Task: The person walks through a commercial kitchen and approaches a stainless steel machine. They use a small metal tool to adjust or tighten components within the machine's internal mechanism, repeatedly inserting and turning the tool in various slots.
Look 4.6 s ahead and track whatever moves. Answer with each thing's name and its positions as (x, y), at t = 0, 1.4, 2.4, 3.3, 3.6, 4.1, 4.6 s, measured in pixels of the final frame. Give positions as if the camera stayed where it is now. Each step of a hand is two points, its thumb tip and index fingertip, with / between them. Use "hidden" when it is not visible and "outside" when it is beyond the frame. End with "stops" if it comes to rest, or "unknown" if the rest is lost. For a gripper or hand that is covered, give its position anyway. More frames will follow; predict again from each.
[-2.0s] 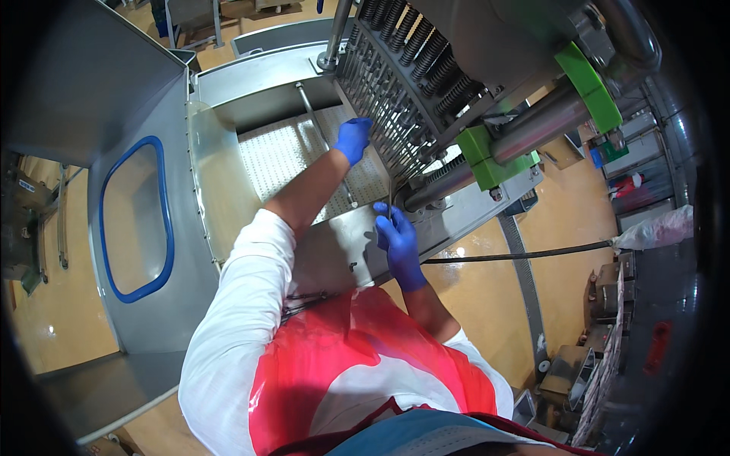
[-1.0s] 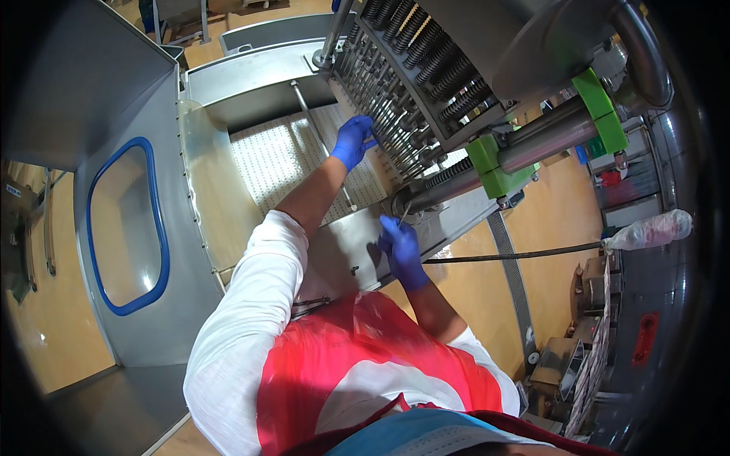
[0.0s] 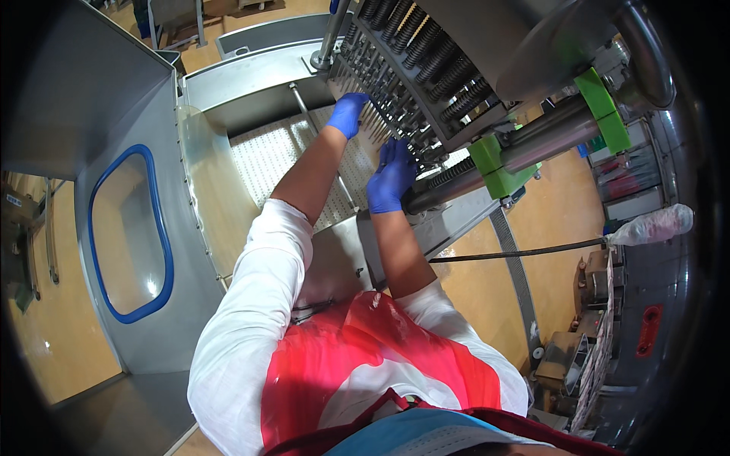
left hand: (360, 94)/(363, 92) (348, 81)/(349, 69) (374, 71)/(379, 73) (368, 75)/(366, 77) (371, 83)/(370, 81) (373, 81)/(365, 69) (366, 78)/(349, 66)
right hand: (399, 138)/(397, 135) (400, 138)/(392, 136) (335, 127)/(325, 129) (332, 68)/(326, 67) stops

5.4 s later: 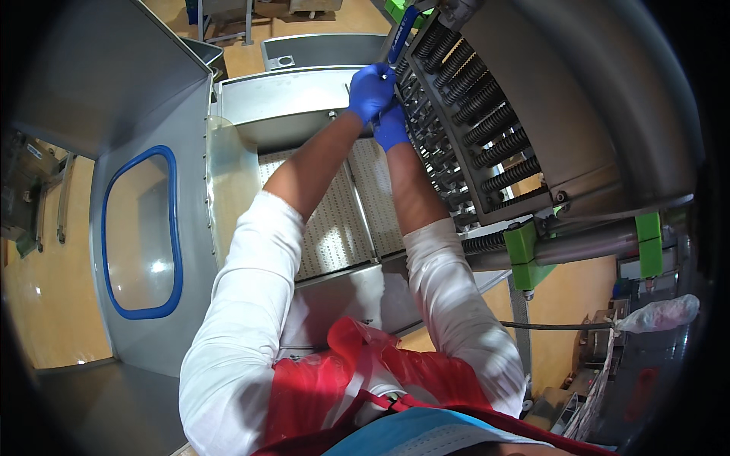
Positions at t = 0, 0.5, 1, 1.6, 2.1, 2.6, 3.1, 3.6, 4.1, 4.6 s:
left hand: (394, 75)/(389, 74) (407, 92)/(409, 91) (401, 82)/(402, 82) (404, 73)/(402, 74) (408, 74)/(407, 72) (413, 59)/(409, 59) (412, 51)/(408, 47) (408, 54)/(400, 57) (343, 94)/(336, 92) (291, 268)/(288, 265)
right hand: (388, 91)/(380, 86) (385, 90)/(381, 89) (386, 82)/(378, 76) (397, 80)/(382, 71) (404, 81)/(386, 71) (406, 88)/(389, 78) (402, 86)/(390, 86) (400, 82)/(383, 73) (396, 78)/(386, 79) (395, 67)/(384, 60)

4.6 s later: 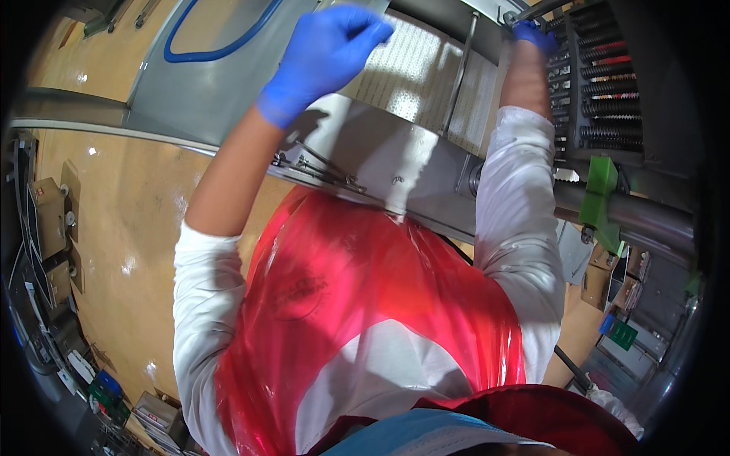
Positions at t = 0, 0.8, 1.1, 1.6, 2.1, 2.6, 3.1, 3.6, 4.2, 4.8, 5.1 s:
left hand: (389, 32)/(385, 36) (409, 193)/(407, 187) (393, 201)/(395, 194) (469, 36)/(469, 33) (577, 22)/(582, 25) (573, 15)/(582, 25) (577, 25)/(577, 24) (578, 26)/(580, 23) (565, 12)/(565, 5) (568, 17)/outside (566, 17)/outside
right hand: (551, 32)/(545, 22) (540, 30)/(532, 26) (542, 29)/(531, 22) (545, 35)/(535, 33) (552, 44)/(540, 35) (550, 42)/(538, 35) (550, 44)/(538, 35) (555, 42)/(545, 30) (549, 31)/(545, 19) stops

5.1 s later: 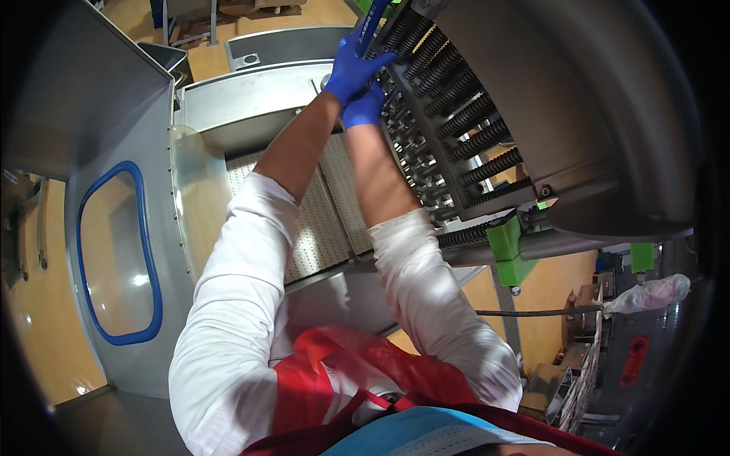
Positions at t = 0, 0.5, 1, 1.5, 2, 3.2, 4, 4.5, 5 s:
left hand: (375, 45)/(354, 31) (391, 50)/(383, 48) (389, 51)/(384, 45) (384, 46)/(377, 42) (387, 54)/(385, 51) (387, 46)/(387, 45) (359, 55)/(359, 57) (376, 98)/(382, 99) (377, 99)/(379, 102)
right hand: (378, 73)/(355, 65) (366, 66)/(364, 60) (373, 67)/(367, 58) (364, 64)/(362, 57) (373, 71)/(366, 61) (379, 74)/(367, 63) (366, 82)/(353, 75) (344, 222)/(342, 214) (402, 280)/(401, 272)

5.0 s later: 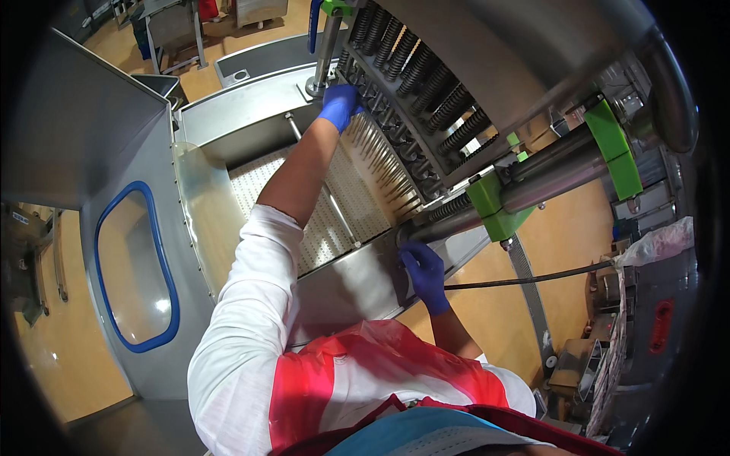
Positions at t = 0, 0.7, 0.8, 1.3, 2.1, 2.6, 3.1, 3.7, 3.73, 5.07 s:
thin steel bolt with head: hidden (330, 356) (330, 356) (330, 356) (330, 356) (330, 356) (326, 356) (355, 366) (368, 370) (535, 238)
left hand: (356, 91)/(359, 94) (286, 70)/(294, 63) (268, 93)/(277, 84) (319, 368)/(311, 334) (311, 376)/(320, 369) (291, 435)/(288, 429) (282, 414)/(276, 406) (335, 376)/(336, 367) (343, 371)/(346, 363) (514, 247)/(520, 240)
right hand: (404, 255)/(402, 249) (376, 292)/(374, 284) (365, 300)/(361, 293) (331, 315)/(315, 313) (319, 390)/(298, 366) (355, 328)/(353, 321) (342, 344)/(336, 339) (368, 357)/(368, 351) (378, 355)/(379, 349) (537, 243)/(533, 241)

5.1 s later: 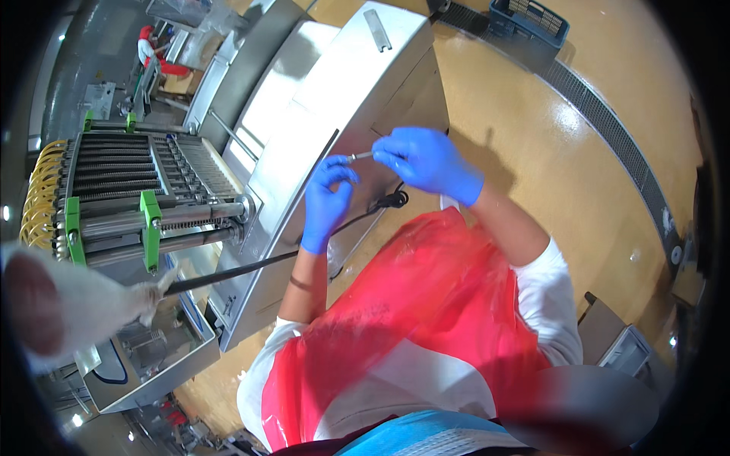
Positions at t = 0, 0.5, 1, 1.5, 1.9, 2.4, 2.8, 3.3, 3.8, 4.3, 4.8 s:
thin steel bolt with head: (362, 156) (292, 140) (289, 143) (289, 158) (282, 164) (269, 158) (271, 155) (268, 159) (268, 160) (244, 160) (245, 189)
left hand: (341, 184)/(350, 169) (290, 178)/(287, 155) (287, 178)/(281, 160) (295, 170)/(287, 166) (279, 177)/(292, 178) (284, 168)/(266, 172) (270, 165)/(270, 166) (258, 166)/(263, 156) (263, 172)/(268, 161) (266, 189)/(265, 187) (262, 197)/(263, 197)
right hand: (382, 158)/(384, 154) (302, 125)/(308, 122) (292, 130)/(298, 127) (292, 144)/(296, 144) (287, 141)/(280, 147) (278, 139)/(265, 148) (276, 143)/(273, 147) (264, 142)/(239, 157) (267, 143)/(244, 159) (252, 156)/(242, 163) (244, 188)/(240, 190)

